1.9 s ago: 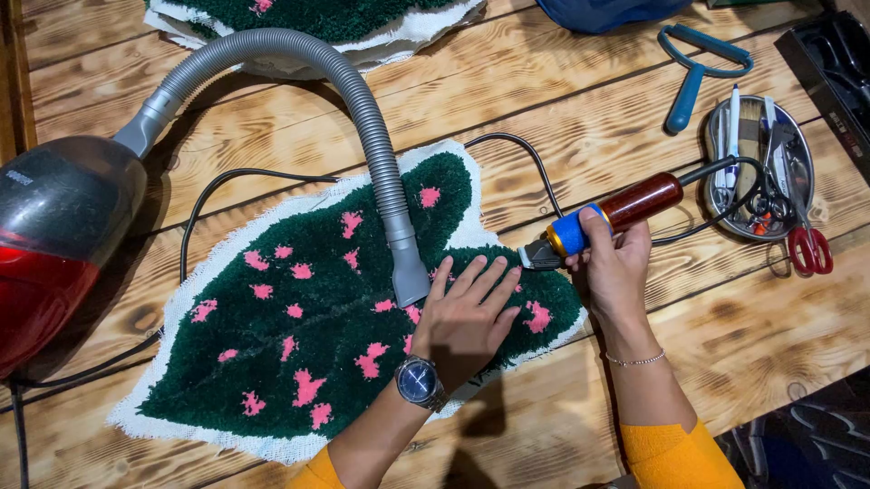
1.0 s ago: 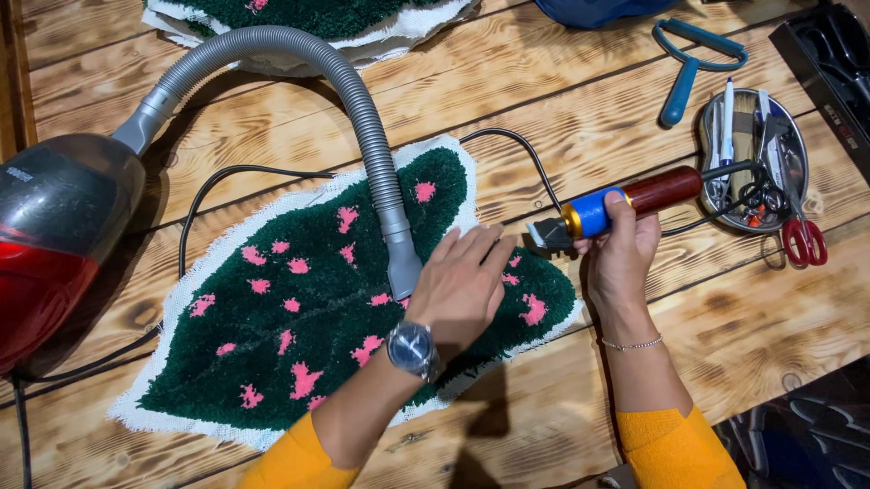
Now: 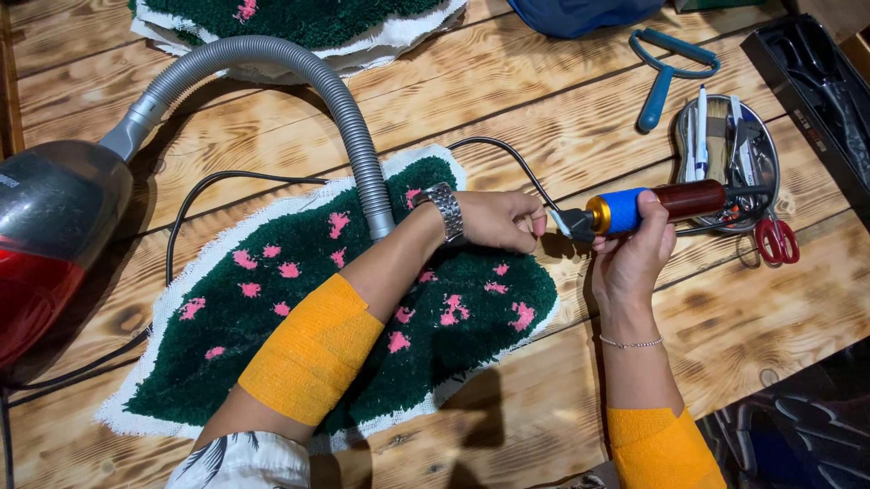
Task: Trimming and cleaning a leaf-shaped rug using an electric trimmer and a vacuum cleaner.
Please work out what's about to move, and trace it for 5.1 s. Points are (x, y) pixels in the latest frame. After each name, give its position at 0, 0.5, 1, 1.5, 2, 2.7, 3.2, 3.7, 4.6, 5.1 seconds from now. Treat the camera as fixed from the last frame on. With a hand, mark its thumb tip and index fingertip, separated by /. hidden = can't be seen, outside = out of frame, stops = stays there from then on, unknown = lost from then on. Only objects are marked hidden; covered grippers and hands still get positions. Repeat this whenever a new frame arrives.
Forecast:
red and blue electric trimmer: (642, 209) (676, 213) (695, 217) (618, 206) (583, 215) (568, 219) (572, 221) (570, 219) (554, 213) (567, 212)
left hand: (532, 250)/(536, 236) (549, 260)/(507, 225) (566, 259)/(568, 248) (525, 340)/(518, 275) (514, 334)/(507, 275) (508, 330)/(501, 280) stops
right hand: (655, 193)/(636, 203) (700, 203)/(681, 203) (725, 209)/(702, 204) (611, 189)/(610, 200) (562, 204)/(572, 209) (549, 206)/(554, 215) (552, 208)/(563, 216) (551, 204)/(560, 213) (536, 200)/(543, 209) (550, 198)/(558, 209)

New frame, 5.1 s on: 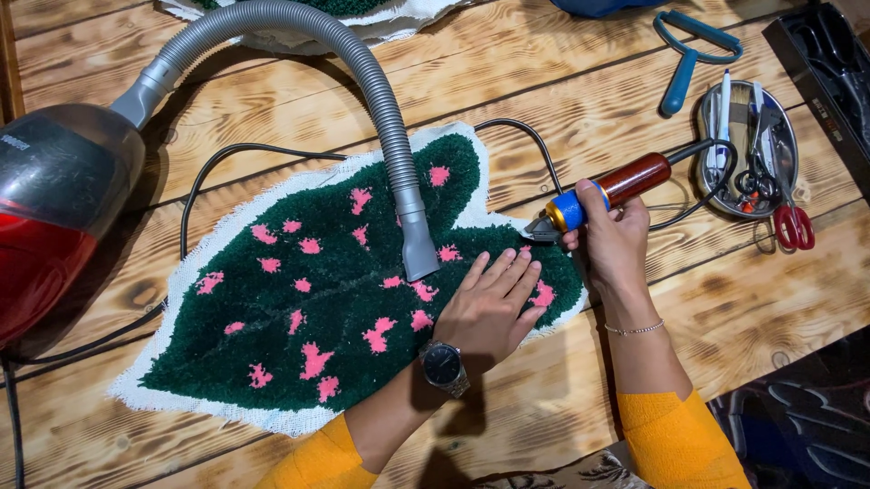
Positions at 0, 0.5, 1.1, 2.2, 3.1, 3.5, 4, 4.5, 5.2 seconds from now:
red and blue electric trimmer: (600, 194) (598, 190) (584, 186) (576, 182) (576, 181) (566, 179) (576, 180) (558, 175) (578, 174)
right hand: (584, 179)/(589, 191) (585, 171)/(586, 187) (567, 169)/(569, 183) (558, 169)/(563, 177) (558, 168)/(564, 176) (547, 168)/(555, 174) (558, 167)/(565, 172) (535, 165)/(544, 172) (557, 162)/(568, 168)

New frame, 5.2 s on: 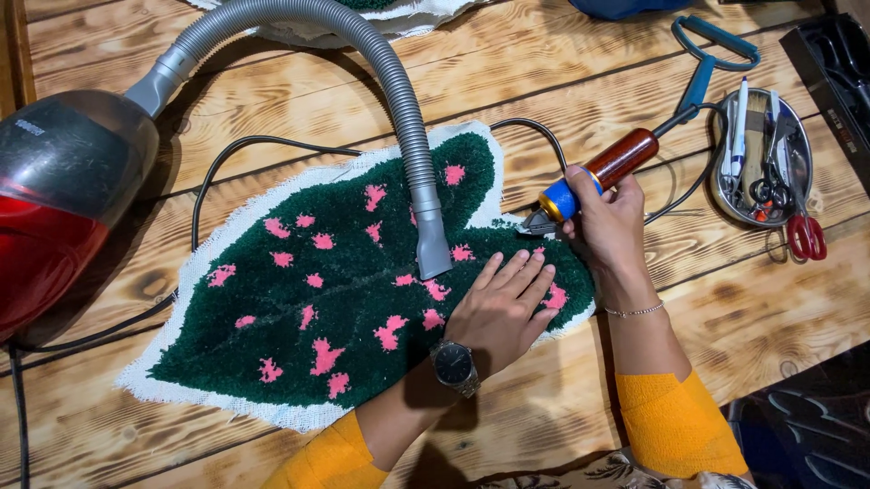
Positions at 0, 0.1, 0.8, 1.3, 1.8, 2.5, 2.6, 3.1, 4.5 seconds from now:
red and blue electric trimmer: (593, 179) (599, 179) (579, 177) (585, 178) (575, 177) (579, 174) (579, 174) (563, 174) (552, 175)
right hand: (572, 166)/(582, 173) (577, 167)/(586, 173) (560, 166)/(570, 175) (563, 167)/(572, 175) (554, 165)/(564, 176) (558, 161)/(569, 172) (558, 162)/(570, 173) (541, 165)/(552, 171) (529, 167)/(543, 170)

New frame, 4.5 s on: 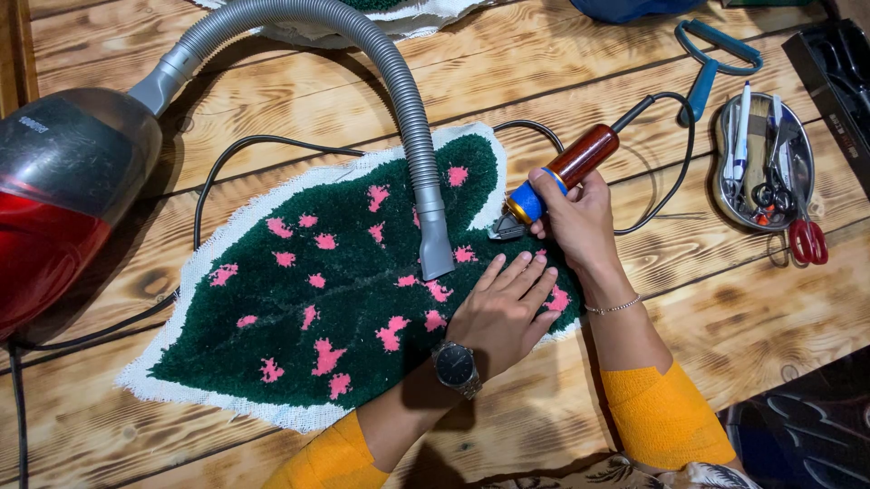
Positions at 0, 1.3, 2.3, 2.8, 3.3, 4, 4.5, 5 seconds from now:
red and blue electric trimmer: (557, 179) (553, 177) (539, 175) (554, 171) (540, 175) (571, 178) (599, 178) (604, 176)
grey vacuum hose nozzle: (435, 244) (435, 244) (435, 244) (435, 244) (435, 244) (435, 244) (431, 235) (463, 193)
left hand: (554, 315)/(551, 269) (555, 316)/(551, 270) (556, 316)/(551, 271) (555, 317)/(552, 270) (555, 317)/(553, 271) (556, 317)/(552, 284) (437, 223)/(394, 192) (470, 195)/(456, 172)
right hand: (534, 171)/(549, 175) (528, 172)/(542, 171) (515, 169)/(529, 171) (535, 161)/(543, 164) (517, 171)/(529, 171) (560, 165)/(566, 170) (607, 163)/(590, 171) (614, 160)/(597, 170)

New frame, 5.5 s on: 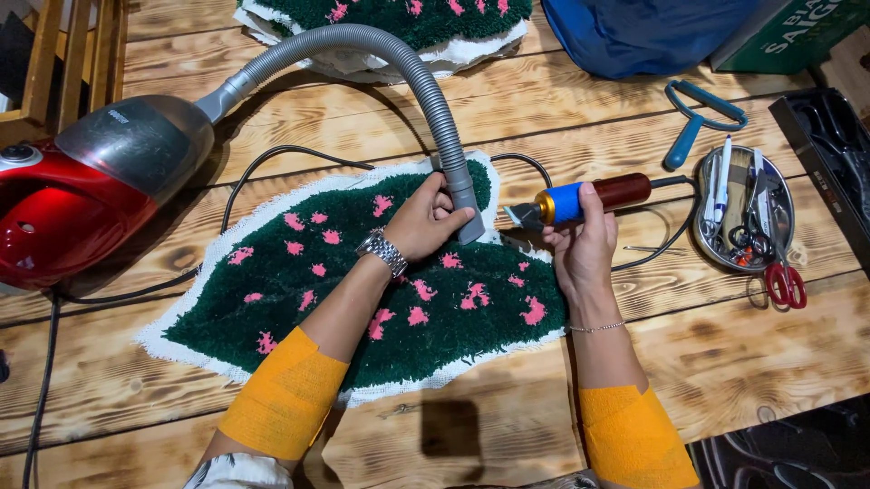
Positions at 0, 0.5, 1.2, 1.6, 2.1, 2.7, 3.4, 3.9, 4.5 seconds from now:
red and blue electric trimmer: (580, 200) (584, 222) (590, 228) (592, 229) (590, 225) (576, 216) (578, 153) (561, 152) (562, 155)
grey vacuum hose nozzle: (465, 213) (485, 217) (497, 202) (508, 211) (475, 184) (478, 182) (433, 174) (437, 181) (441, 184)
left hand: (470, 213)/(462, 190) (487, 213)/(482, 185) (504, 199)/(490, 174) (518, 209)/(499, 182) (478, 184)/(469, 155) (465, 182)/(459, 169) (428, 176)/(410, 154) (434, 180)/(420, 159) (439, 182)/(422, 156)
right hand: (593, 186)/(574, 194) (613, 210)/(584, 207) (616, 212)/(589, 213) (617, 213)/(594, 214) (614, 210)/(588, 211) (592, 212)/(571, 194) (568, 154)/(573, 145) (566, 148)/(559, 151) (564, 152)/(561, 161)

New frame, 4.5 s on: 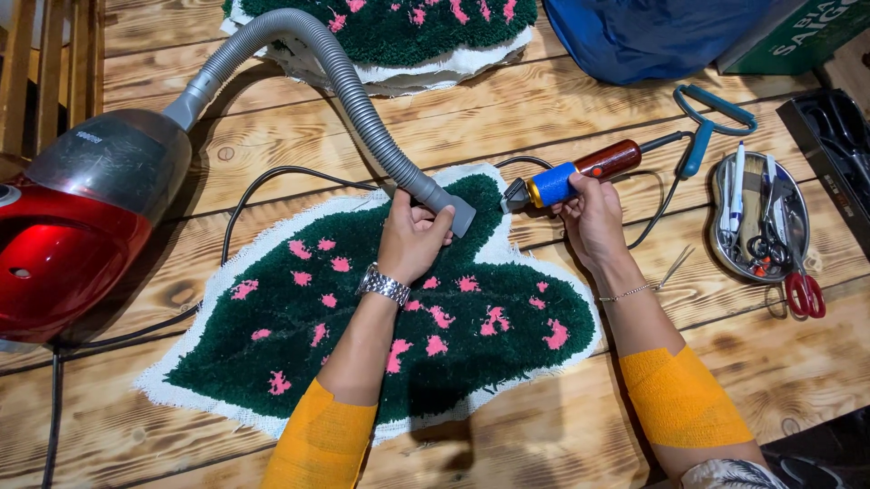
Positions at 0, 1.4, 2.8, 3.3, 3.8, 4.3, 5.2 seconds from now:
red and blue electric trimmer: (574, 177) (575, 175) (556, 184) (563, 181) (557, 184) (552, 187) (548, 190)
right hand: (576, 174)/(572, 182) (578, 173)/(573, 176) (557, 183)/(554, 182) (565, 180)/(556, 190) (557, 186)/(553, 189) (554, 189)/(552, 184) (548, 193)/(543, 184)

